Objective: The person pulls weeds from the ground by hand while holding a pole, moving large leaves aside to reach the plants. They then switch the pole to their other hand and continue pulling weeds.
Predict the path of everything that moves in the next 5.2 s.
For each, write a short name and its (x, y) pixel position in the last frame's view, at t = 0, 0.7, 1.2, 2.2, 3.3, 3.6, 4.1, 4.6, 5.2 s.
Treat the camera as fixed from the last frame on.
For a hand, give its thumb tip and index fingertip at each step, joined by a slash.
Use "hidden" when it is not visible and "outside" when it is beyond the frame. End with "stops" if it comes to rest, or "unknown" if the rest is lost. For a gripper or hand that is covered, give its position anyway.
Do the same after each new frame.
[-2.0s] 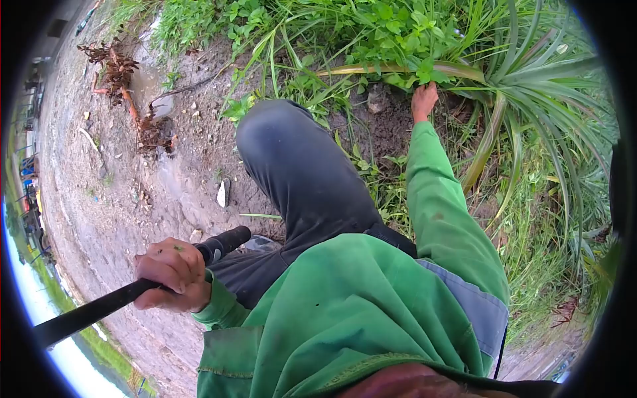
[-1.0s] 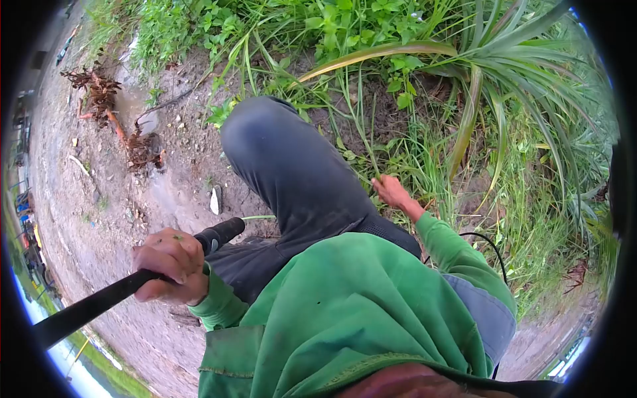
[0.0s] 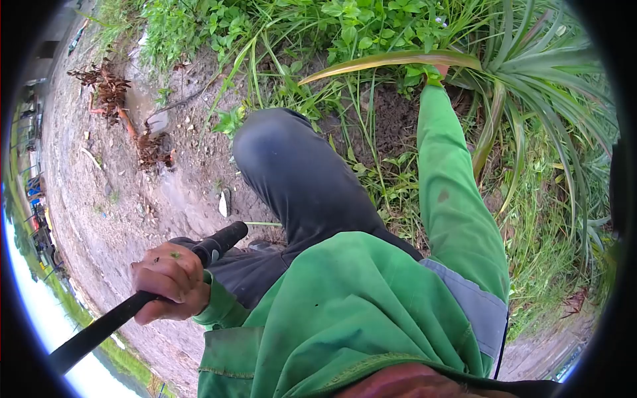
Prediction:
black pole: (141, 298) (139, 288) (137, 291) (127, 302) (149, 285) (150, 284) (152, 299) (161, 305) (153, 282)
small leafy weed: (422, 74) (420, 77) (413, 86) (388, 232) hidden hidden hidden hidden hidden
leafy weed sprig: hidden hidden hidden (387, 130) (406, 70) (416, 90) (392, 225) hidden hidden
broadleaf weed: hidden hidden hidden hidden hidden hidden (386, 55) (370, 37) (364, 35)
left hand: (134, 321)/(175, 294) (136, 309)/(176, 285) (128, 310)/(172, 291) (128, 318)/(163, 297) (153, 310)/(194, 279) (156, 307)/(197, 276) (158, 320)/(193, 286) (164, 330)/(201, 295) (155, 306)/(194, 275)
right hand: (423, 51)/(427, 46) (425, 56)/(426, 54) (425, 60)/(421, 56) (390, 237)/(392, 214) (397, 72)/(398, 69) (403, 98)/(401, 100) (385, 220)/(386, 200) (365, 61)/(374, 47) (371, 58)/(374, 57)

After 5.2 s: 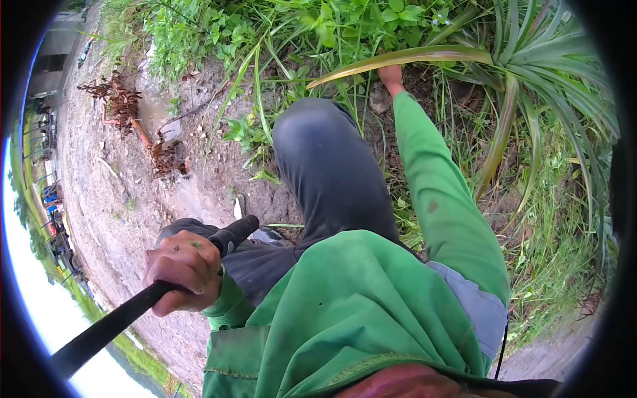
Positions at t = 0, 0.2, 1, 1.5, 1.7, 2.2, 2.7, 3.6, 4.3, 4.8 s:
black pole: (153, 293) (152, 291) (151, 278) (146, 263) (146, 259) (144, 258) (141, 256) hidden (139, 210) (138, 215)
broadleaf weed: (363, 35) (357, 86) hidden hidden hidden hidden hidden hidden hidden hidden
broadleaf weed clump: hidden hidden (355, 29) (365, 29) (353, 52) (335, 88) hidden hidden hidden hidden
tuft of grassy weeds: hidden hidden hidden hidden hidden (359, 26) (352, 25) (319, 66) (310, 52) hidden
left hand: (154, 314)/(193, 286) (153, 312)/(193, 284) (151, 298)/(193, 270) (146, 280)/(191, 258) (142, 276)/(190, 256) unknown
right hand: (378, 57)/(381, 55) (355, 132)/(363, 135) (358, 44)/(365, 31) (362, 44)/(365, 39) (352, 65)/(354, 67) (349, 74)/(363, 58) (350, 42)/(353, 37) (338, 66)/(352, 53) (342, 31)/(355, 22) (347, 34)/(354, 35)

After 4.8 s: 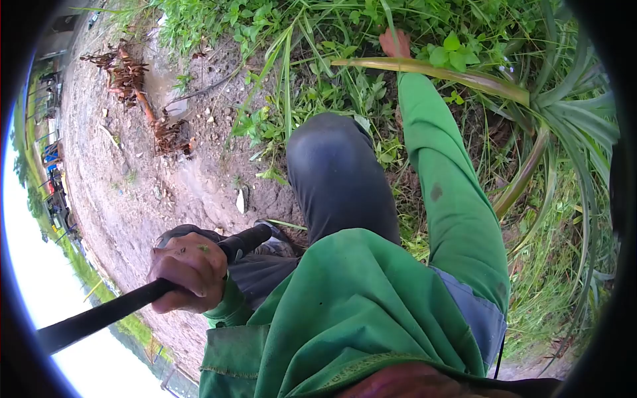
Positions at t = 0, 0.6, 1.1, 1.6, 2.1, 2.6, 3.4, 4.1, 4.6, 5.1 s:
black pole: (153, 291) (158, 312) (164, 333) (164, 337) (155, 333) (138, 330) (120, 325) (143, 337) (161, 346) (173, 327)
long yellowed pineapple leaf: (436, 71) (436, 71) (453, 122) (456, 115) (458, 125) (446, 80) stops
bunch of grass and leafy weeds: (392, 26) (398, 48) (476, 135) (481, 138) (487, 149) (405, 222) (411, 255) hidden hidden hidden
tall flowering weed bunch: hidden hidden hidden hidden hidden hidden (472, 76) (472, 76) (470, 58) (465, 56)
left hand: (151, 312)/(195, 288) (164, 331)/(204, 303) (177, 351)/(208, 321) (178, 357)/(208, 326) (172, 349)/(203, 318) (161, 347)/(187, 322) (146, 346)/(166, 321) (154, 351)/(183, 325) (173, 368)/(213, 323) (183, 358)/(231, 302)
right hand: (384, 35)/(390, 37) (393, 64)/(401, 59) (474, 153)/(478, 145) (483, 153)/(486, 148) (481, 161)/(482, 156) (401, 241)/(406, 236) (394, 302)/(400, 297) (454, 95)/(472, 91) (453, 69)/(460, 61) (453, 51)/(461, 47)

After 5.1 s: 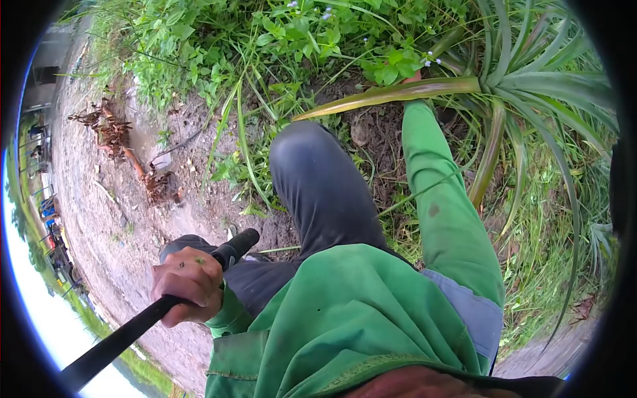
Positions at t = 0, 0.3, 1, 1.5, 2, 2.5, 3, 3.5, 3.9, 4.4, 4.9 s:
black pole: (159, 308) (161, 291) (153, 273) (152, 277) (152, 294) (158, 299) (158, 319) (157, 326) (162, 328) (166, 328) (170, 289)
long yellowed pineapple leaf: (388, 94) (388, 94) (388, 94) (388, 94) (388, 94) (388, 94) (420, 140) (391, 90) stops
tall flowering weed bunch: (400, 64) (399, 63) (401, 65) (403, 63) (401, 49) (399, 54) (409, 111) (422, 234) (410, 229) stops
left hand: (163, 326)/(198, 297) (158, 312)/(199, 287) (151, 284)/(194, 273) (147, 292)/(191, 277) (152, 307)/(194, 287) (162, 315)/(201, 293) (174, 333)/(204, 309) (174, 340)/(203, 315) (177, 343)/(205, 317) (178, 342)/(206, 315) (166, 311)/(205, 285)
right hand: (394, 61)/(401, 55) (391, 54)/(400, 49) (395, 51)/(405, 47) (396, 51)/(405, 47) (392, 48)/(404, 45) (392, 70)/(398, 66) (403, 158)/(405, 157) (415, 285)/(416, 279) (414, 275)/(430, 264) (392, 100)/(400, 86) (395, 42)/(398, 35)

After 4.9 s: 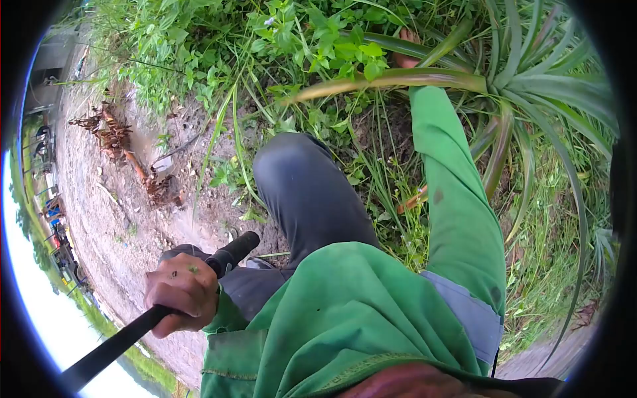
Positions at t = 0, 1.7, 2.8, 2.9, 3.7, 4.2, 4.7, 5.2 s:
black pole: (158, 312) (141, 286) (153, 307) (155, 310) (202, 384) (242, 211) (425, 72) (467, 126)
weed with brown roots: hidden (418, 71) (380, 166) (381, 179) hidden hidden hidden hidden
left hand: (155, 333)/(193, 307) (135, 304)/(178, 287) (152, 330)/(196, 303) (155, 334)/(199, 305) outside/(262, 350) (246, 340)/(333, 184) (327, 99)/(325, 91) (346, 79)/(336, 69)
right hand: (398, 41)/(401, 33) (413, 73)/(418, 74) (402, 175)/(403, 171) (402, 187)/(403, 182) (305, 317)/(273, 277) (279, 267)/(301, 222) (336, 91)/(360, 99) (373, 116)/(399, 122)

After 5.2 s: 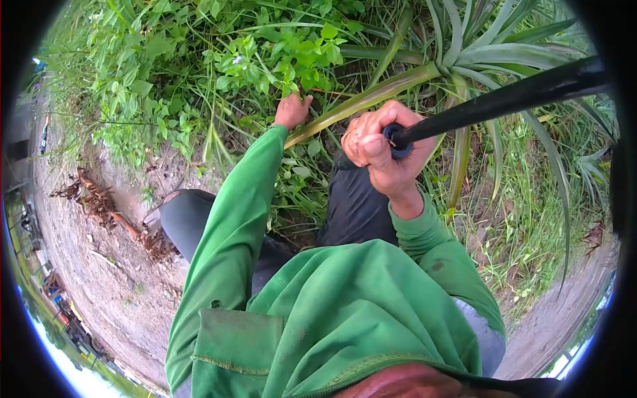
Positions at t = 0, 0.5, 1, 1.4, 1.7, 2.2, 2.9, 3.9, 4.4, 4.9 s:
black pole: (428, 127) (409, 112) (413, 126) (421, 147) (428, 158) (440, 180) (444, 170) (439, 196) (426, 193) (411, 190)
tall leafy weed stem: (307, 55) (301, 46) (307, 33) (313, 35) (310, 34) (308, 39) (296, 49) (290, 57) (275, 76) (273, 94)
left hand: (310, 97)/(298, 89) (312, 78)/(311, 71) (321, 59)/(309, 49) (317, 55)/(315, 51) (315, 55)/(313, 53) (312, 58)/(308, 61) (304, 62)/(298, 60) (297, 63)/(296, 66) (299, 74)/(297, 76) (290, 99)/(292, 96)
right hand: (359, 139)/(377, 136) (345, 121)/(369, 117) (375, 151)/(384, 124) (376, 174)/(386, 146) (386, 191)/(396, 151) (415, 203)/(413, 173) (406, 196)/(417, 167) (405, 210)/(412, 192) (381, 197)/(398, 184) (359, 185)/(377, 179)

